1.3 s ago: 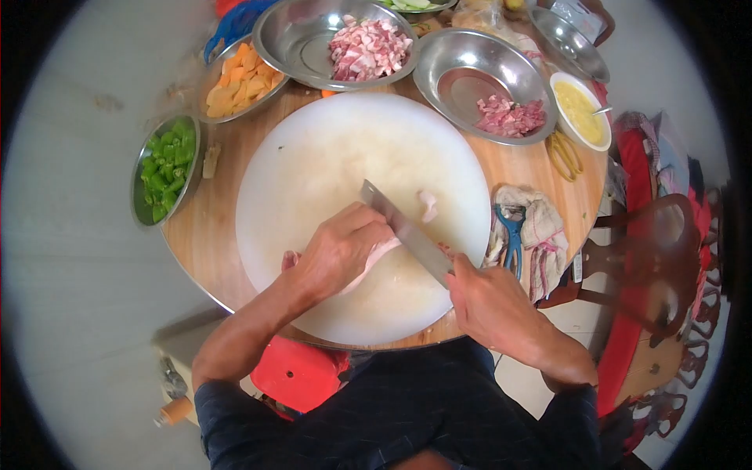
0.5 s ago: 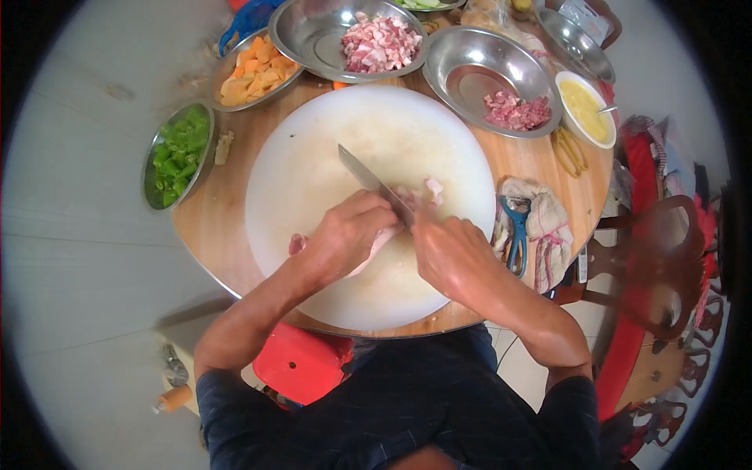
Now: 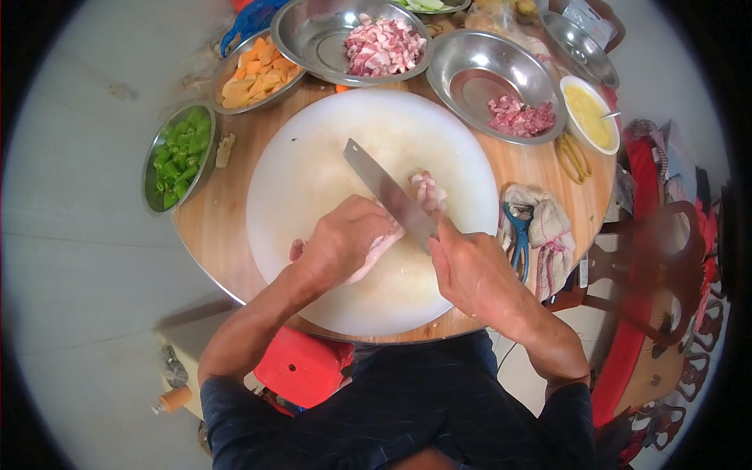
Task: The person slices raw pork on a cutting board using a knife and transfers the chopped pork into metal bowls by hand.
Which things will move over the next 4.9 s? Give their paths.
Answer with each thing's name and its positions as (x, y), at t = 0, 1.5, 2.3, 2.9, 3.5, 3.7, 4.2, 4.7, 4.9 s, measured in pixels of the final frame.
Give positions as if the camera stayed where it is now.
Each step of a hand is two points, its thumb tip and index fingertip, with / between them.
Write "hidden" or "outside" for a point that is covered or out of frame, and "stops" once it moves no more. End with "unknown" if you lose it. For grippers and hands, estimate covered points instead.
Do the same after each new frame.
steel kitchen cleaver: (391, 196) (403, 182) (385, 212) (379, 212) (378, 205) (378, 212) (350, 190) (402, 215) (390, 201)
left hand: (389, 237)/(393, 231) (387, 238)/(387, 233) (384, 240)/(387, 233) (382, 240)/(387, 233) (376, 245)/(382, 236) stops
right hand: (434, 247)/(443, 232) (438, 230)/(452, 231) (431, 266)/(430, 246) (430, 268)/(426, 233) (430, 260)/(435, 253) (432, 268)/(436, 257) (398, 237)/(397, 221) (443, 261)/(452, 248) (435, 251)/(447, 244)

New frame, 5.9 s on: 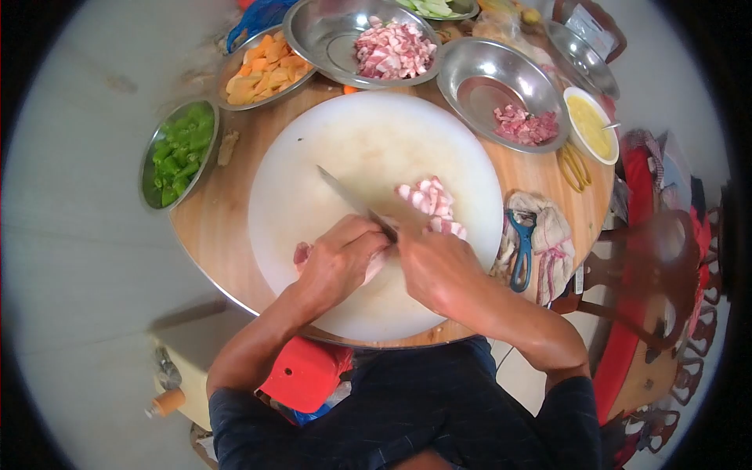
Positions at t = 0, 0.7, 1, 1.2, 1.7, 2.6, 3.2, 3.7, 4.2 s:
steel kitchen cleaver: (363, 206) (382, 225) (401, 246) (374, 223) (392, 236) (392, 244) (394, 246) (378, 235) (358, 222)
left hand: (378, 251)/(386, 244) (375, 253)/(380, 248) (375, 254)/(379, 245) (375, 254)/(380, 247) (371, 256)/(378, 249) (370, 258)/(377, 252) (362, 262)/(377, 251) (359, 264)/(375, 254) (367, 262)/(374, 254)
right hand: (411, 255)/(414, 243) (433, 274)/(439, 261) (457, 305)/(456, 275) (431, 283)/(426, 252) (441, 278)/(444, 250) (451, 301)/(451, 280) (447, 292)/(448, 270) (435, 285)/(438, 270) (409, 266)/(412, 257)

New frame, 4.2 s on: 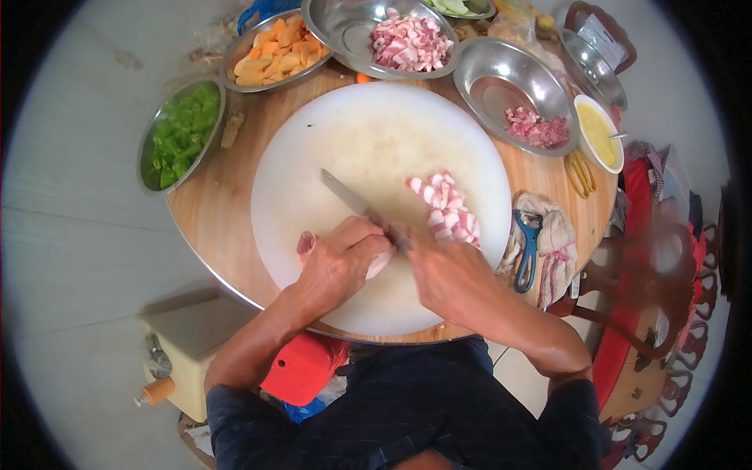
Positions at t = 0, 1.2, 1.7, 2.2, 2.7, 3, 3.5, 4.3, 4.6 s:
steel kitchen cleaver: (369, 213) (385, 227) (383, 232) (398, 243) (378, 224) (420, 211) (470, 184) (448, 223) (430, 235)
left hand: (375, 254)/(384, 247) (366, 261)/(383, 252) (366, 259)/(385, 252) (359, 258)/(381, 248) (364, 257)/(382, 250) (377, 258)/(384, 252) (446, 301)/(456, 290) (364, 245)/(360, 214) (354, 267)/(340, 229)
right hand: (418, 261)/(422, 252) (436, 276)/(445, 271) (442, 289)/(436, 265) (447, 292)/(449, 279) (427, 267)/(425, 255) (458, 259)/(464, 255) (496, 233)/(500, 237) (487, 266)/(492, 262) (468, 271)/(477, 267)

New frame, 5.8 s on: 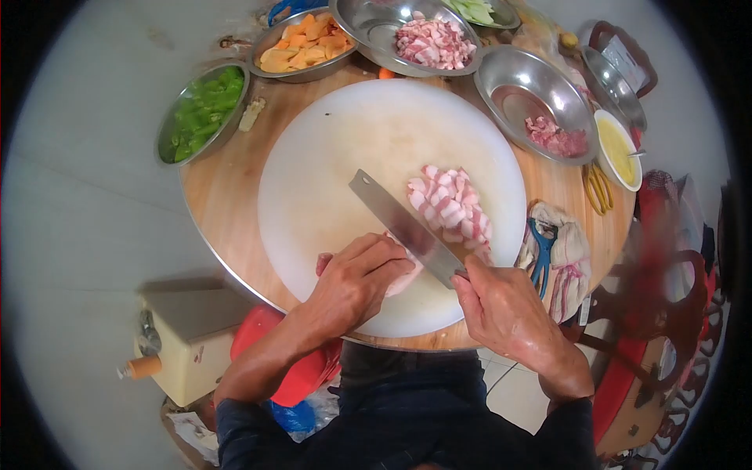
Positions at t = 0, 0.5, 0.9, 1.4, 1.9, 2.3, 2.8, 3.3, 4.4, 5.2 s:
steel kitchen cleaver: (407, 229) (406, 233) (409, 235) (422, 251) (376, 216) (412, 254) (441, 255) (408, 245) (406, 254) (404, 245)
right hand: (457, 283)/(473, 282) (457, 291)/(471, 289) (461, 293)/(475, 291) (480, 316)/(488, 305) (432, 275)/(432, 260) (463, 328)/(470, 307) (487, 314)/(494, 306) (463, 310)/(470, 303) (460, 322)/(466, 314) (461, 306)/(463, 288)

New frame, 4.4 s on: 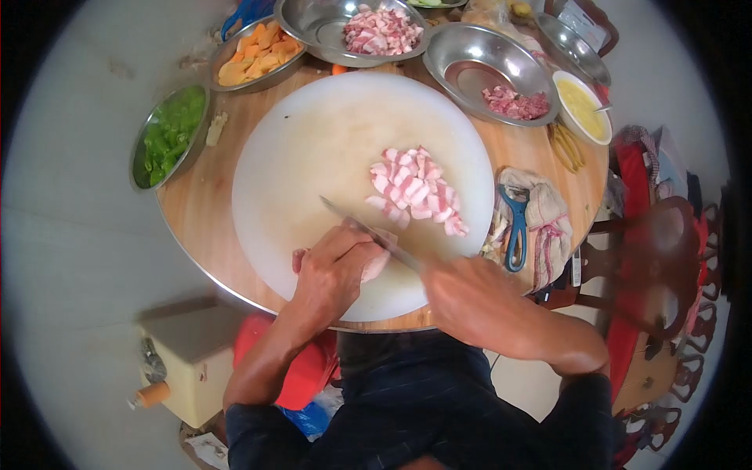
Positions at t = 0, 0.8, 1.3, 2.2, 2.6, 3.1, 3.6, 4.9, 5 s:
steel kitchen cleaver: (375, 236) (371, 227) (386, 244) (342, 216) (384, 223) (365, 234) (336, 220) (378, 230) (367, 233)
left hand: (359, 259)/(378, 250) (355, 267)/(373, 253) (357, 266)/(370, 253) (355, 265)/(371, 253) (352, 267)/(368, 258) (351, 268)/(370, 255) (353, 267)/(369, 256) (350, 271)/(368, 263) (348, 274)/(367, 264)
right hand: (440, 294)/(444, 285) (436, 278)/(437, 260) (456, 299)/(459, 288) (400, 261)/(404, 252) (438, 272)/(450, 270) (433, 282)/(437, 275) (401, 267)/(400, 256) (434, 279)/(448, 277) (426, 282)/(439, 277)

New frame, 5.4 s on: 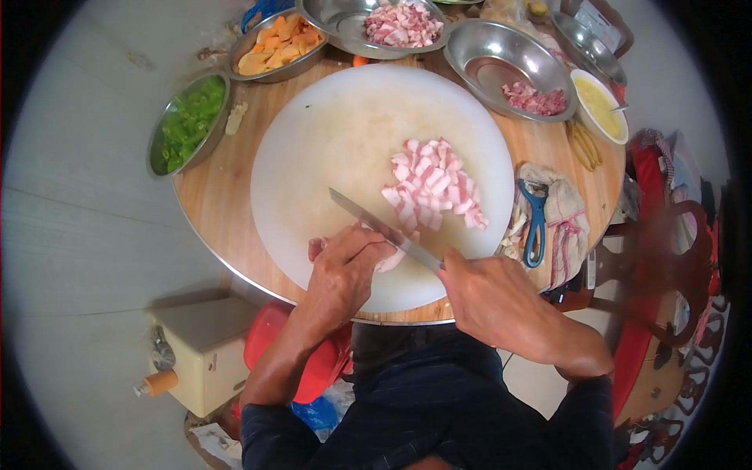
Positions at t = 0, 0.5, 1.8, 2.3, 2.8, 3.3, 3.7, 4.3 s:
steel kitchen cleaver: (385, 231) (344, 202) (379, 228) (343, 207) (379, 237) (401, 206) (372, 226) (391, 243)
right hand: (454, 284)/(460, 273) (405, 253)/(401, 239) (436, 278)/(452, 274) (402, 252)/(405, 245) (451, 300)/(449, 281) (450, 253)/(463, 252) (440, 277)/(447, 271) (455, 302)/(463, 294)

